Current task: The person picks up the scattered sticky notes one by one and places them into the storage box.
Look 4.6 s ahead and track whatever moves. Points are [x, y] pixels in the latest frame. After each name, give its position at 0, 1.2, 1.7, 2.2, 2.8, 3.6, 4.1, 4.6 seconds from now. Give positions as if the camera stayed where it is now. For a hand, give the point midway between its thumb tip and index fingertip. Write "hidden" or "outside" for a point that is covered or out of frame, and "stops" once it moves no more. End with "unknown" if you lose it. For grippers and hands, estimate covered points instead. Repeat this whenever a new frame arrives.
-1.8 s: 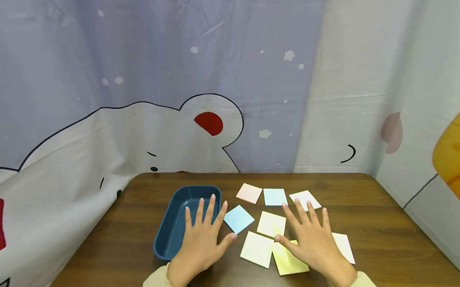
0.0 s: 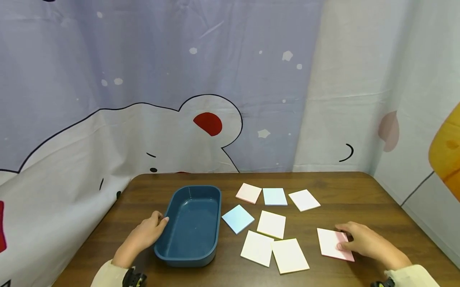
pink sticky note pad: [335, 245] [335, 244] [336, 243] [335, 241] [320, 227] [280, 216] [245, 214] [210, 219]
right hand: [335, 234] [335, 237] [337, 233] [338, 230] [323, 217] [285, 203] [251, 201] [218, 206]

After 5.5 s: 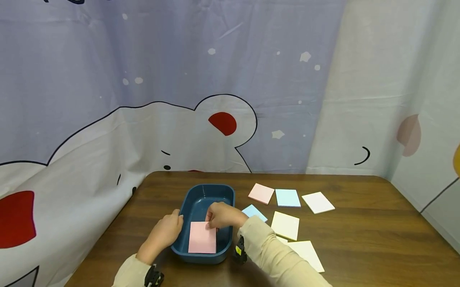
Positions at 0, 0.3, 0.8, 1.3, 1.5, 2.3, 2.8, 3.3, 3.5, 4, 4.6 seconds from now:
right hand: [208, 226] [209, 229] [211, 229] [213, 230] [212, 229] [212, 229] [210, 227] [207, 223] [208, 220] [221, 214] [248, 212]

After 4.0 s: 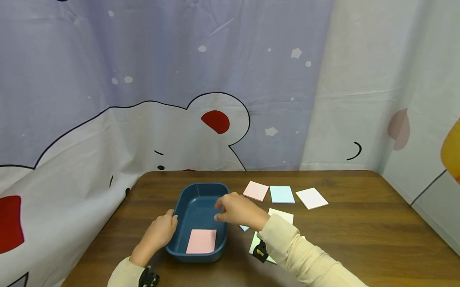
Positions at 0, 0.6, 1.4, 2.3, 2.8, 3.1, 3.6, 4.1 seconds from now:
right hand: [215, 213] [242, 210] [272, 217] [296, 237] [296, 238] [296, 239] stops

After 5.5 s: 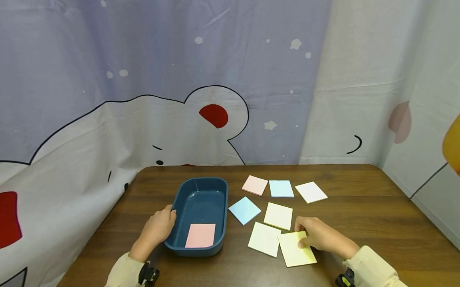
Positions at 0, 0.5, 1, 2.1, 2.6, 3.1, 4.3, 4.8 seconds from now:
yellow sticky note pad: [296, 249] [296, 249] [298, 248] [275, 229] [252, 219] [227, 214] [198, 223] [197, 231]
right hand: [295, 239] [294, 237] [297, 233] [276, 214] [257, 205] [233, 201] [205, 210] [203, 219]

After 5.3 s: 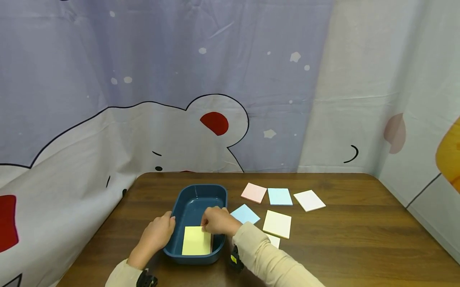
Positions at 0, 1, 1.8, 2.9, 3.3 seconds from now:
right hand: [203, 229] [208, 229] [209, 230] [211, 216] [225, 213]

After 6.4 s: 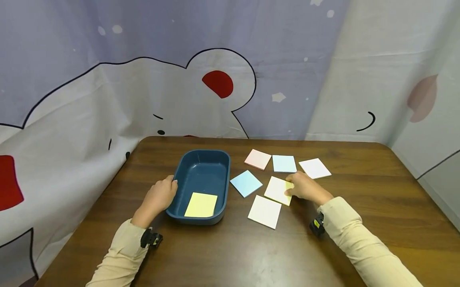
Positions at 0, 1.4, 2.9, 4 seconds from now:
pale yellow sticky note pad: [279, 191] [281, 189] [250, 174] [202, 188]
right hand: [286, 190] [288, 182] [258, 164] [208, 177]

